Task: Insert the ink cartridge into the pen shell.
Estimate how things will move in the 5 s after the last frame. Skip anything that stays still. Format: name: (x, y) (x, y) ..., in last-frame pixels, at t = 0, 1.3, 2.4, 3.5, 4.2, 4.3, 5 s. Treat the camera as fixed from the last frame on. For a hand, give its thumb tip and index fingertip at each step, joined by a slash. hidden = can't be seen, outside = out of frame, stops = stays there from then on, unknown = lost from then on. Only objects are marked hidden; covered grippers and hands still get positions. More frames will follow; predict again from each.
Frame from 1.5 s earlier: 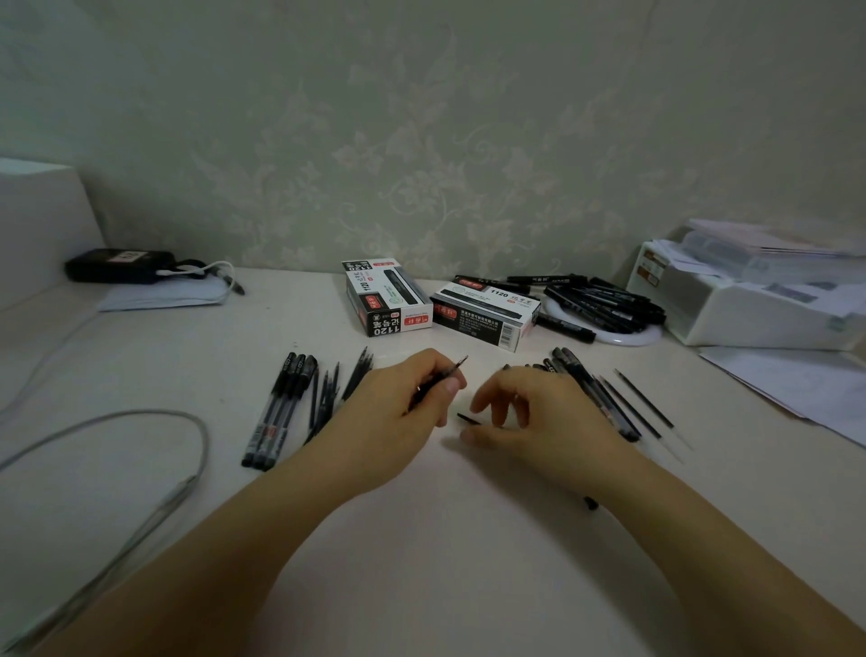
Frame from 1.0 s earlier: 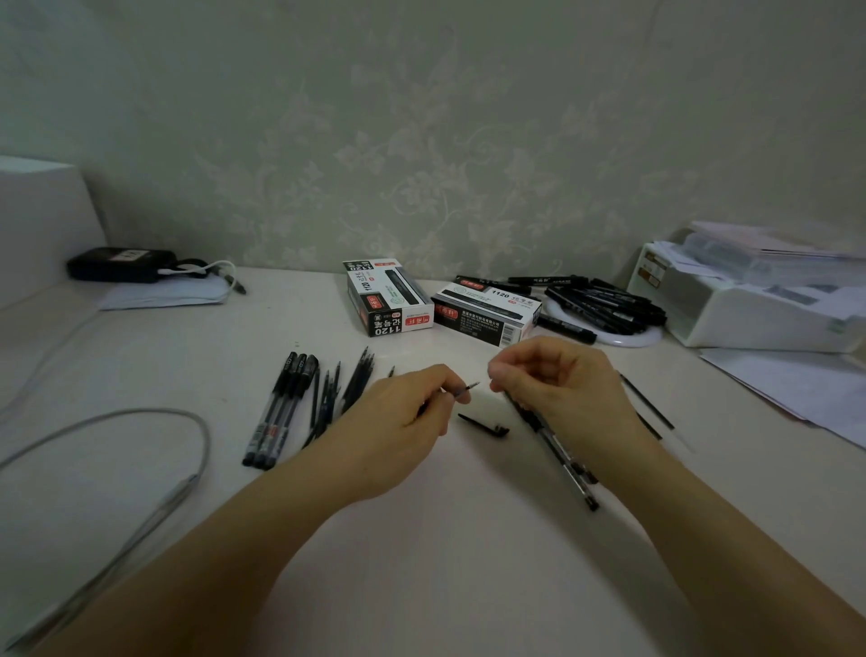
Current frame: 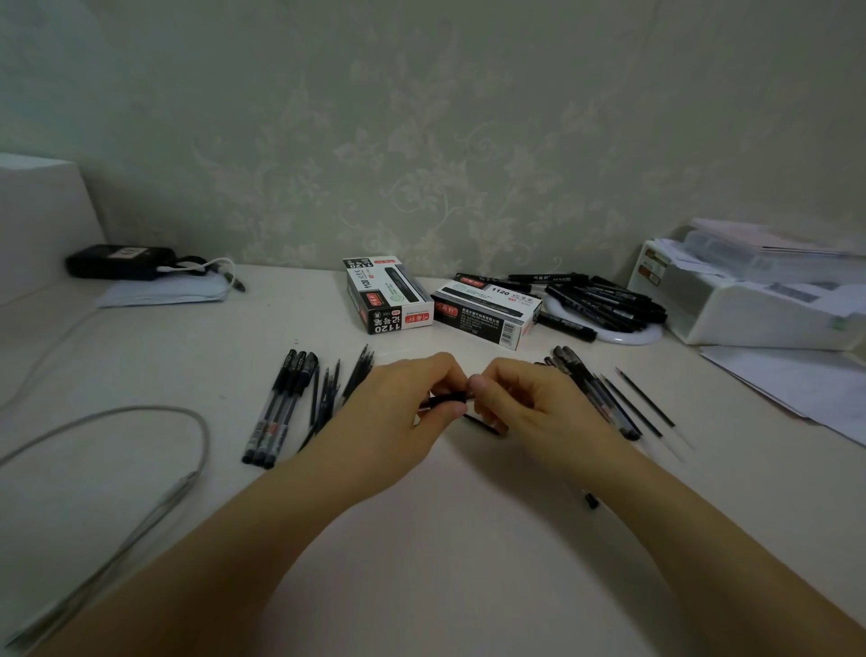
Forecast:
clear gel pen with black grip: (436, 400) (436, 393) (428, 391) (430, 400) (391, 348) (327, 340) (268, 374)
pen cap with black clip: (482, 424) (482, 424) (482, 386) (484, 396) (420, 338) (348, 324) hidden
clear gel pen with black grip: (590, 500) (590, 500) (590, 500) (590, 500) (590, 500) (590, 500) (550, 439)
left hand: (468, 401)/(471, 396) (470, 396)/(471, 388) (458, 386)/(467, 383) (463, 397)/(465, 399) (404, 345)/(402, 345) (339, 332)/(330, 342) (286, 361)/(261, 365)
right hand: (470, 378)/(474, 411) (471, 379)/(475, 404) (471, 392)/(466, 382) (468, 404)/(466, 390) (473, 376)/(479, 335) (485, 374)/(488, 341) (510, 404)/(535, 404)

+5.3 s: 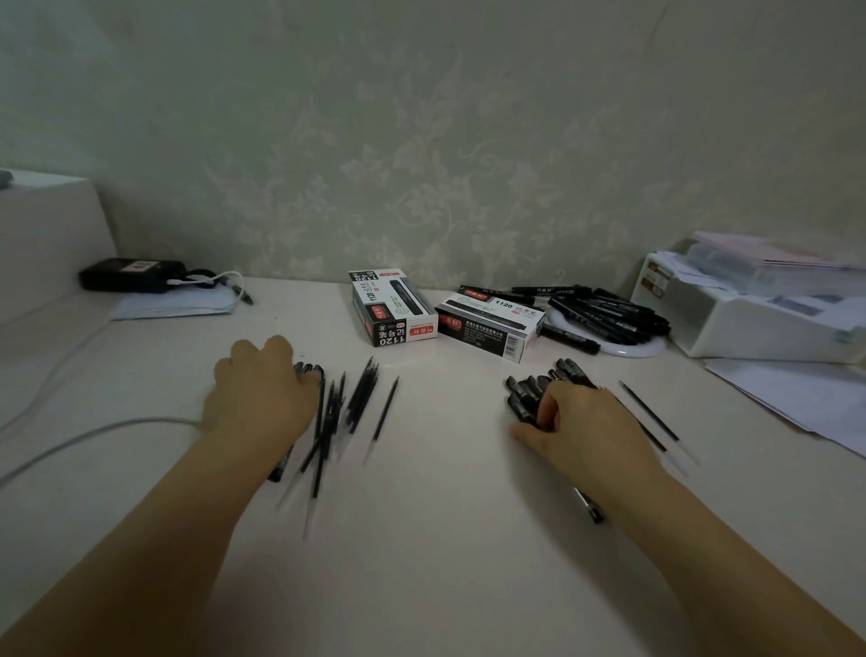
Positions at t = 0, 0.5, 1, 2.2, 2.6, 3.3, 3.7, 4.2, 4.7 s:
clear gel pen with black grip: (271, 399) (263, 421) stops
clear gel pen with black grip: (553, 454) (450, 439) (440, 415) (442, 410) (446, 408) (442, 402) (450, 405) (447, 398) (447, 396)
pen cap with black clip: hidden (474, 371) (483, 398) hidden hidden hidden hidden (494, 421) (494, 421)
silver cone pen tip: hidden hidden hidden hidden (471, 404) (468, 401) (475, 402) (502, 400) (483, 438)
left hand: (311, 366)/(282, 356) (493, 402)/(491, 397) (469, 409)/(462, 433) (465, 406)/(467, 418) (463, 400)/(467, 417) (461, 399)/(466, 404) (467, 404)/(472, 410) (447, 391)/(469, 381) (447, 389)/(483, 371)
right hand: (513, 419)/(542, 421) (465, 399)/(463, 422) (461, 393)/(468, 408) (473, 402)/(469, 411) (470, 388)/(468, 412) (469, 388)/(467, 400) (474, 391)/(470, 403) (498, 400)/(497, 395) (475, 396)/(471, 395)

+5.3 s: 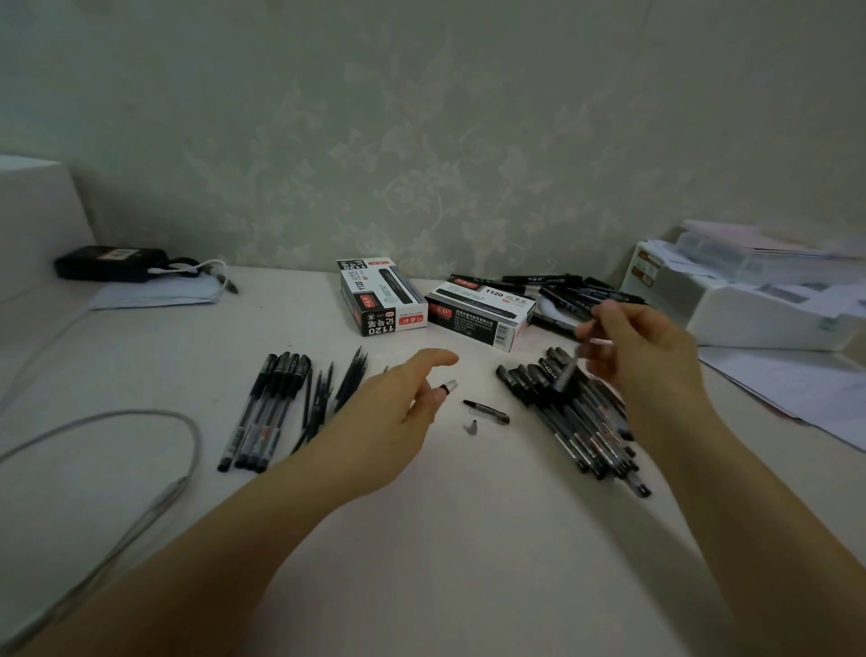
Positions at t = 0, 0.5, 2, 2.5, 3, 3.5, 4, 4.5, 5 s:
clear gel pen with black grip: (436, 393) (433, 395) (424, 389) (421, 391) (412, 380) (420, 399) (427, 396) (429, 393) (434, 397)
silver cone pen tip: (471, 427) (471, 427) (471, 427) (471, 427) (466, 420) (482, 382) (463, 390) (461, 389) (466, 396)
thin black ink cartridge: (579, 352) (600, 382) hidden hidden hidden hidden hidden hidden hidden
thin black ink cartridge: hidden hidden (504, 355) (501, 355) (440, 360) (456, 383) hidden hidden hidden
left hand: (443, 385)/(466, 355) (440, 383)/(462, 361) (453, 373)/(460, 383) (449, 372)/(461, 381) (434, 368)/(442, 354) (447, 387)/(463, 383) (452, 396)/(460, 391) (451, 394)/(463, 388) (457, 399)/(470, 391)
right hand: (606, 303)/(591, 310) (597, 373)/(602, 383) (523, 333)/(504, 346) (527, 332)/(506, 343) (458, 416)/(462, 394) (484, 374)/(481, 371) (465, 400)/(464, 387) (463, 384)/(464, 397) (467, 378)/(472, 419)

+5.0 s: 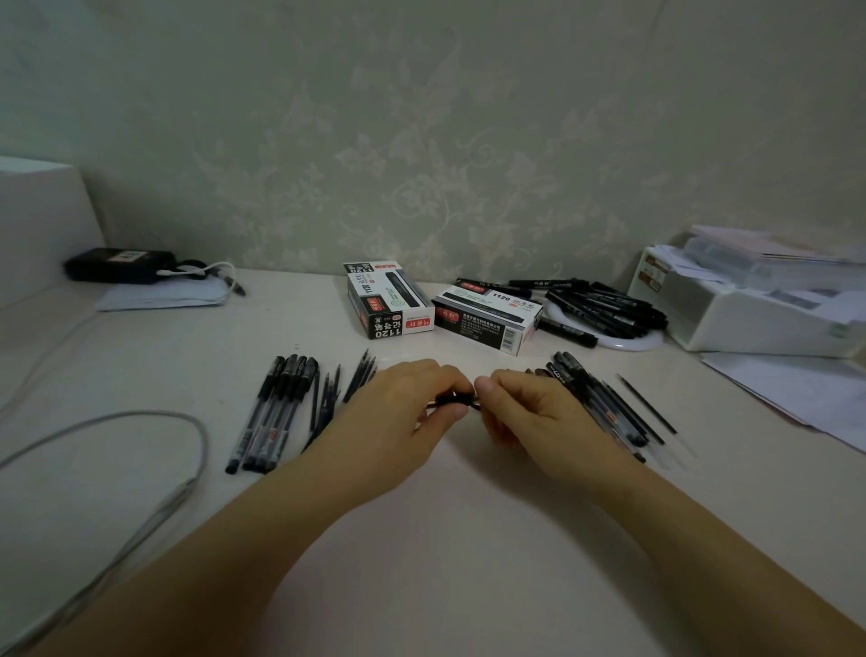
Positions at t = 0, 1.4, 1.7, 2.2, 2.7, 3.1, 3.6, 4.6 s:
clear gel pen with black grip: (444, 400) (430, 399) (433, 400) (437, 405) (441, 400) (439, 394) (282, 380) (282, 413)
pen cap with black clip: hidden (483, 397) (480, 400) (480, 404) (484, 399) (479, 389) (296, 357) hidden
left hand: (467, 402)/(479, 394) (451, 397)/(458, 394) (457, 403)/(446, 399) (454, 411)/(444, 402) (463, 405)/(445, 402) (460, 395)/(445, 387) (285, 363)/(267, 382) (447, 401)/(433, 410)
right hand: (477, 381)/(482, 423) (475, 400)/(468, 392) (471, 410)/(465, 400) (468, 410)/(460, 400) (470, 410)/(467, 394) (462, 398)/(456, 377) (499, 384)/(493, 372) (508, 392)/(525, 406)

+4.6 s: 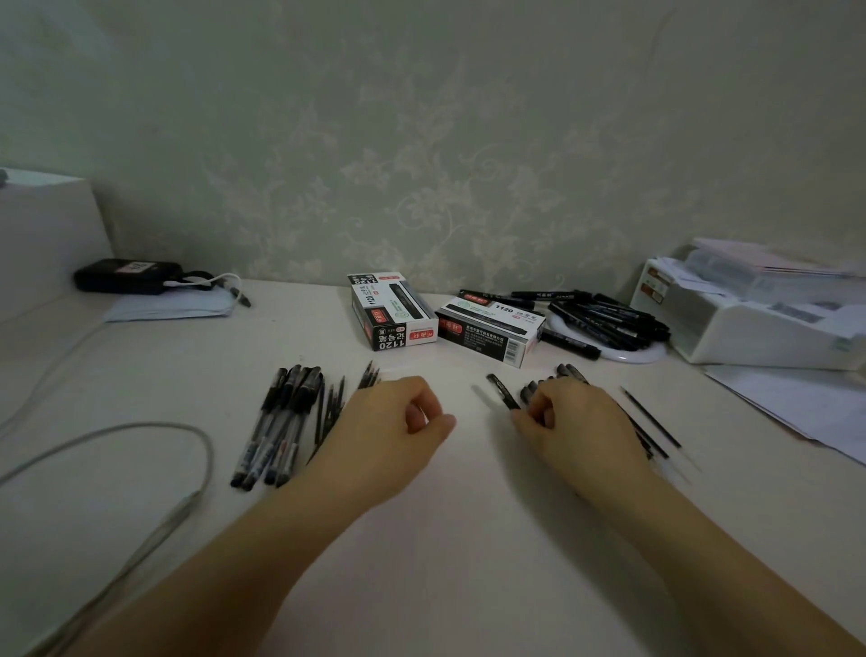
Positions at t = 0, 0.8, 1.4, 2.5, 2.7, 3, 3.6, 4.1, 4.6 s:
clear gel pen with black grip: (522, 413) (437, 427) (423, 396) (449, 412) (451, 413) (451, 412) (450, 407) (442, 400) (441, 402)
pen cap with black clip: (498, 386) (482, 405) (489, 389) hidden hidden hidden hidden (489, 419) (489, 419)
silver cone pen tip: hidden hidden (442, 382) (474, 411) (476, 412) (475, 410) (477, 404) (515, 377) (483, 441)
left hand: (451, 414)/(436, 422) (470, 419)/(472, 429) (457, 400)/(436, 390) (455, 404)/(469, 408) (457, 408)/(471, 408) (459, 409)/(473, 407) (459, 404)/(470, 402) (448, 397)/(460, 396) (445, 398)/(466, 389)
right hand: (511, 405)/(528, 419) (466, 402)/(466, 416) (492, 393)/(501, 391) (473, 415)/(467, 407) (474, 396)/(472, 408) (473, 402)/(474, 393) (475, 407)/(472, 396) (515, 372)/(510, 375) (476, 442)/(481, 437)

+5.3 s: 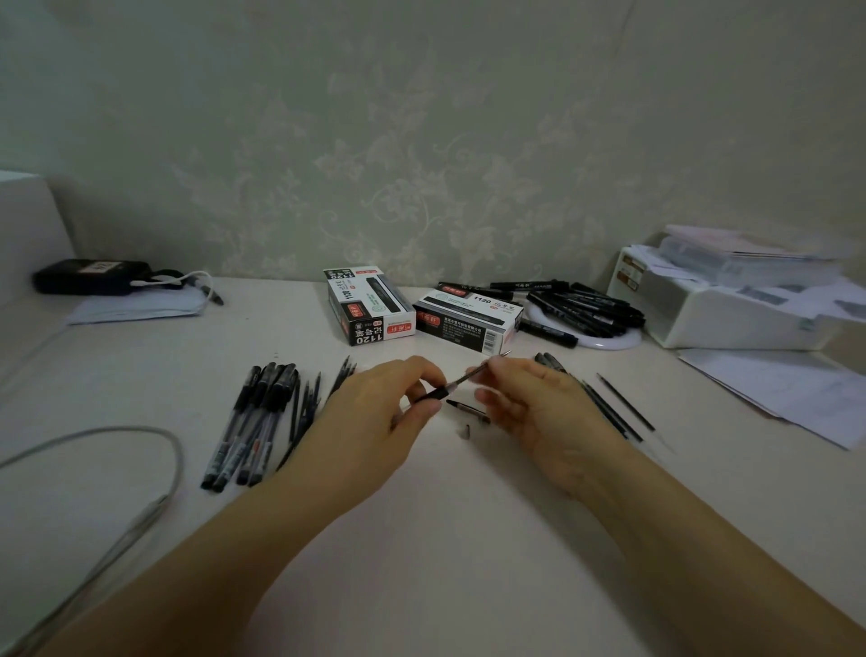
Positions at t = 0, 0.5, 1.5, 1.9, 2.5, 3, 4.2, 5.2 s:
clear gel pen with black grip: (428, 397) (416, 399) (340, 384) (402, 388) (408, 398) (405, 397) (420, 408) (424, 408)
silver cone pen tip: (465, 432) (465, 432) (465, 432) (465, 432) (465, 432) hidden (449, 405) (458, 404)
thin black ink cartridge: (471, 374) (588, 379) hidden hidden hidden hidden hidden hidden
thin black ink cartridge: hidden hidden (365, 391) (473, 379) (487, 363) (440, 375) hidden hidden
left hand: (437, 398)/(450, 385) (424, 397)/(435, 386) (349, 393)/(333, 410) (443, 385)/(436, 401) (440, 383)/(456, 397) (432, 385)/(446, 394) (438, 408)/(450, 404) (444, 412)/(455, 404)
right hand: (486, 359)/(471, 366) (586, 376)/(588, 387) (471, 385)/(466, 394) (467, 369)/(453, 385) (517, 334)/(493, 350) (443, 426)/(448, 400) (449, 406)/(446, 404) (459, 377)/(458, 417)

